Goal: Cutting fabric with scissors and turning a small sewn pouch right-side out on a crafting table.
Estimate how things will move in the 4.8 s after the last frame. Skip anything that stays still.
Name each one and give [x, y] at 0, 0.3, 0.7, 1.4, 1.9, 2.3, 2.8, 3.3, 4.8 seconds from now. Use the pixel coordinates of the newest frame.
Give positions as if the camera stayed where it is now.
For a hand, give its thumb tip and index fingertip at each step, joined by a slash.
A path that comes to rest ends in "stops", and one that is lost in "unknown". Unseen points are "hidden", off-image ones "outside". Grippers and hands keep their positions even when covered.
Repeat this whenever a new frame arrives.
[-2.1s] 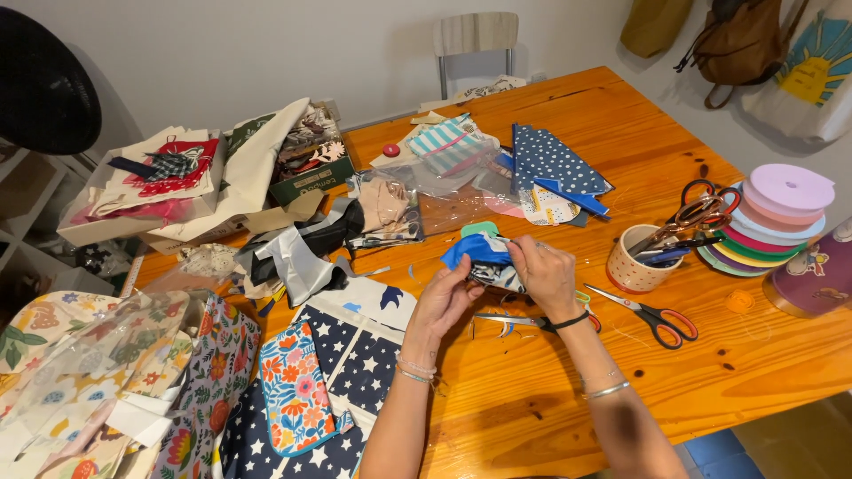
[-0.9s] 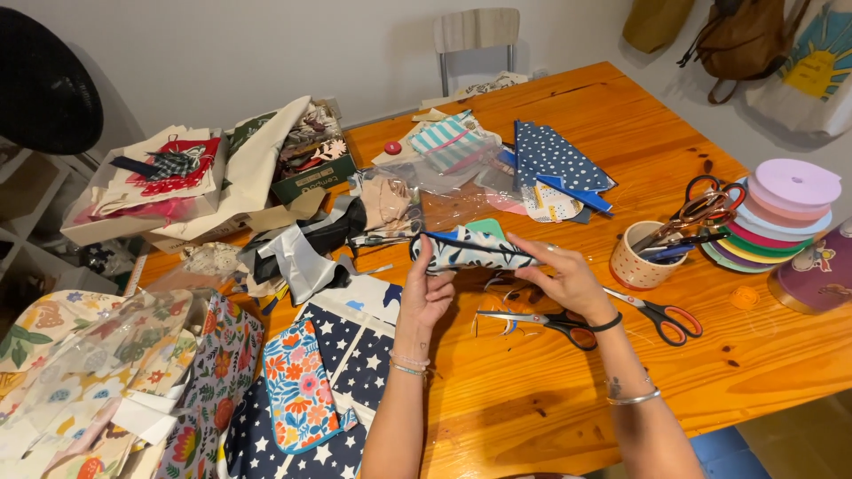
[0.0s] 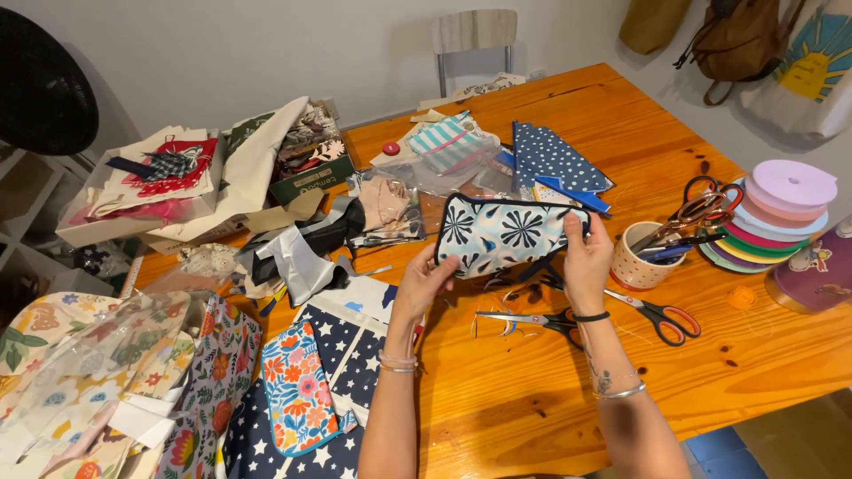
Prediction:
blue and white patterned fabric pouch: [510, 236] [503, 242] [505, 219] [505, 216] [505, 228] [486, 271] stops
left hand: [459, 255]/[457, 253] [459, 257]/[457, 267] [488, 260]/[481, 237] [469, 251]/[456, 230] [502, 267]/[489, 256] [483, 250]/[483, 245] [477, 267]/[466, 267] [487, 255]/[486, 253] [467, 237]/[480, 233]
right hand: [571, 212]/[563, 216] [576, 211]/[568, 210] [523, 231]/[509, 236] [507, 253]/[511, 239] [507, 249]/[515, 249] [496, 255]/[496, 257] [501, 258]/[508, 269] [501, 253]/[496, 245] [505, 240]/[529, 270]

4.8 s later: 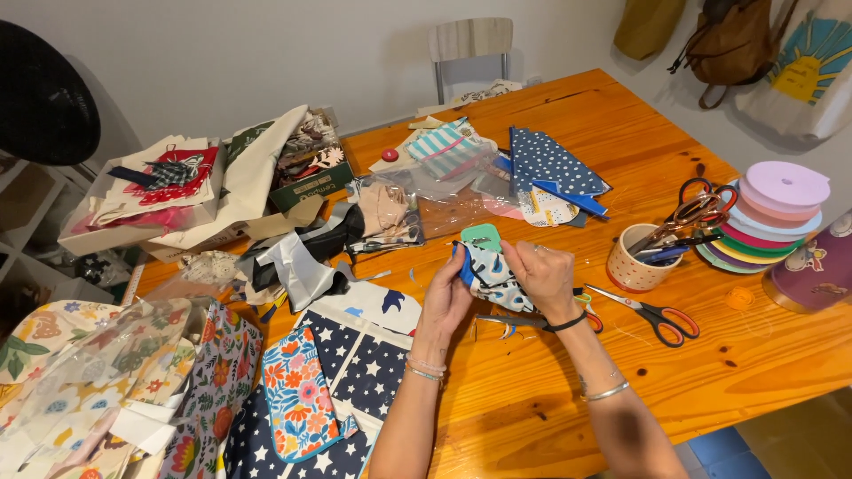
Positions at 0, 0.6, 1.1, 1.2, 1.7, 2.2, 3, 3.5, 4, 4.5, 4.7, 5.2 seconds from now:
blue and white patterned fabric pouch: [490, 277] [499, 274] [500, 269] [501, 269] [496, 276] [496, 281] [476, 282] [492, 279] [498, 274] [500, 273] [481, 251] [470, 255]
left hand: [465, 240]/[478, 236] [470, 257]/[474, 258] [477, 251]/[477, 253] [475, 252]/[477, 250] [495, 268]/[489, 254] [497, 269]/[474, 249] [490, 265]/[463, 257] [492, 272]/[478, 253] [485, 257]/[494, 266] [483, 270]/[491, 289] [472, 251]/[482, 275] [447, 239]/[454, 259]
right hand: [503, 242]/[527, 273] [515, 234]/[535, 265] [519, 228]/[536, 256] [519, 225]/[534, 254] [498, 256]/[516, 261] [509, 241]/[526, 262] [490, 255]/[492, 259] [497, 241]/[510, 253] [504, 229]/[519, 245] [504, 228]/[509, 234] [495, 252]/[497, 232] [521, 230]/[518, 232]

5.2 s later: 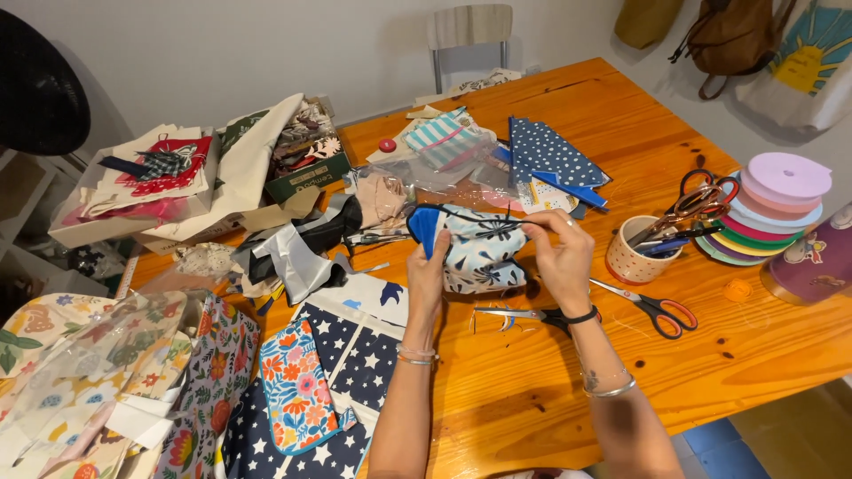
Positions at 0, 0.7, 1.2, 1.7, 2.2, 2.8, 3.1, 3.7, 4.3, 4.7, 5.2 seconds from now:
blue and white patterned fabric pouch: [473, 247] [492, 269] [493, 281] [492, 270] [498, 279] [505, 288] [491, 271] [489, 284] [501, 274] [498, 278] [503, 291]
left hand: [449, 231]/[456, 252] [445, 235]/[444, 238] [468, 260]/[459, 226] [447, 236]/[454, 228] [444, 239]/[448, 236] [494, 262]/[493, 250] [484, 255]/[484, 246] [441, 241]/[446, 230] [450, 250]/[452, 227] [479, 260]/[480, 258] [449, 256]/[451, 258]
right hand: [524, 223]/[521, 224] [538, 204]/[538, 210] [492, 242]/[487, 245] [524, 252]/[525, 241] [541, 231]/[545, 228] [502, 255]/[508, 228] [505, 264]/[499, 243] [536, 273]/[525, 250] [539, 232]/[535, 235] [495, 249]/[500, 247] [508, 241]/[516, 243]

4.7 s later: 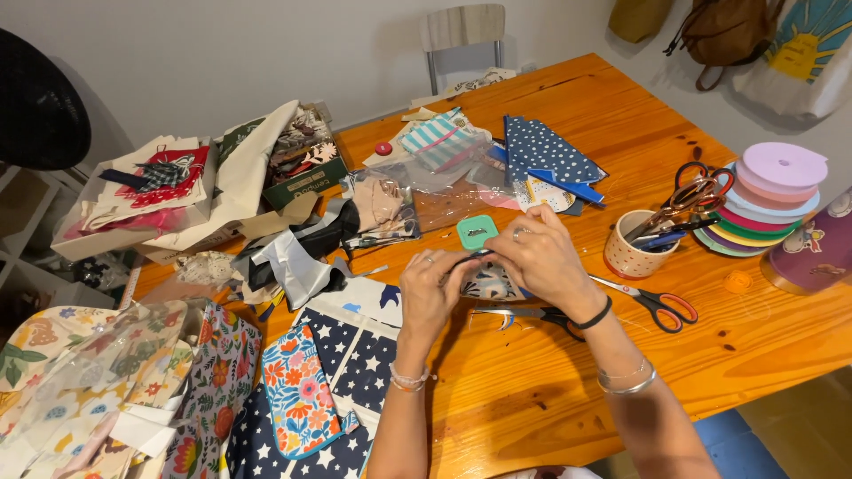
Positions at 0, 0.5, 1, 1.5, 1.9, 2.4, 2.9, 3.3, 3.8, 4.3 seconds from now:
blue and white patterned fabric pouch: [490, 278] [495, 292] [498, 281] [489, 286] [486, 287] [480, 282] [474, 275] [478, 287] [483, 296] [484, 283]
left hand: [470, 261]/[472, 259] [440, 258]/[443, 261] [429, 260]/[421, 250] [474, 254]/[478, 247] [462, 261]/[468, 256] [452, 255]/[455, 251] [449, 258]/[450, 254] [454, 259]/[458, 254] [429, 259]/[459, 255] [443, 263]/[469, 260]
right hand: [486, 250]/[490, 248] [497, 241]/[506, 243] [522, 225]/[520, 223] [481, 245]/[473, 241] [467, 249]/[462, 257] [487, 237]/[479, 239] [502, 238]/[498, 235] [491, 245]/[492, 245] [509, 245]/[493, 251] [500, 257]/[498, 255]

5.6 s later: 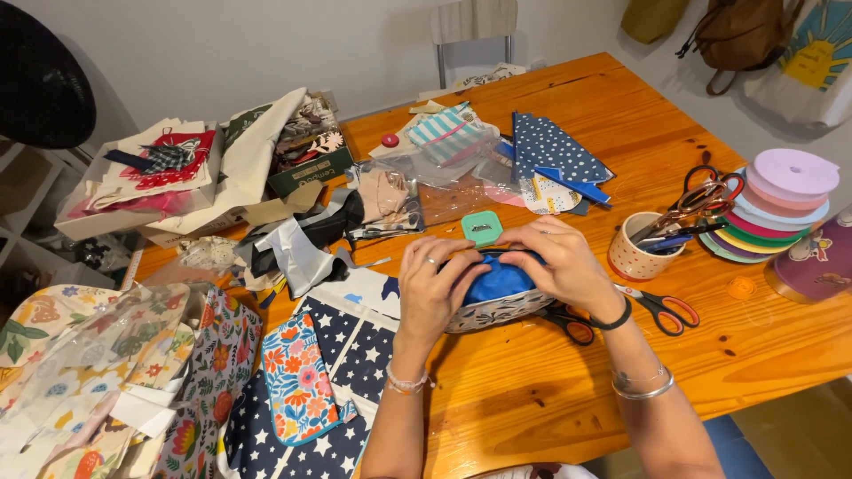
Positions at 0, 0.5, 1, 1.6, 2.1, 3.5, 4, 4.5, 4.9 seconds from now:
blue and white patterned fabric pouch: [498, 291] [495, 297] [499, 296] [494, 291] [500, 285] [478, 299] [480, 301] [483, 295] [472, 288]
left hand: [486, 263]/[479, 260] [488, 264]/[483, 265] [481, 264]/[471, 268] [477, 264]/[477, 263] [491, 261]/[481, 245] [477, 255]/[481, 252] [475, 255]/[484, 249] [465, 248]/[473, 243] [445, 244]/[460, 238]
right hand: [500, 252]/[495, 240] [497, 258]/[504, 259] [503, 260]/[517, 262] [513, 250]/[506, 245] [520, 239]/[518, 237] [493, 248]/[484, 252] [487, 247]/[481, 248] [484, 242]/[482, 239] [486, 248]/[483, 240]

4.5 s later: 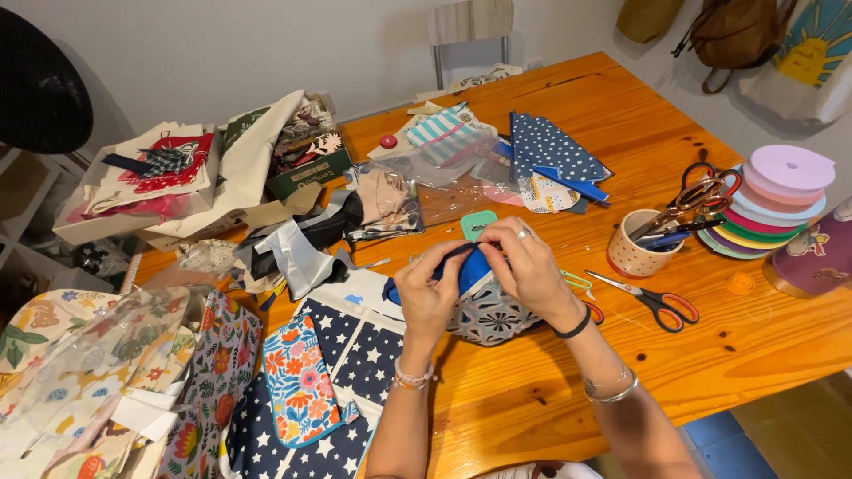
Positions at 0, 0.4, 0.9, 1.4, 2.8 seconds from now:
blue and white patterned fabric pouch: [482, 295] [471, 289] [481, 279] [482, 262] [491, 272]
left hand: [463, 249]/[471, 244] [443, 246]/[458, 239] [476, 263]/[469, 243] [456, 256]/[456, 253] [484, 258]/[486, 248]
right hand: [482, 242]/[480, 240] [484, 249]/[481, 241] [486, 250]/[483, 246] [508, 238]/[504, 229] [500, 240]/[493, 243]

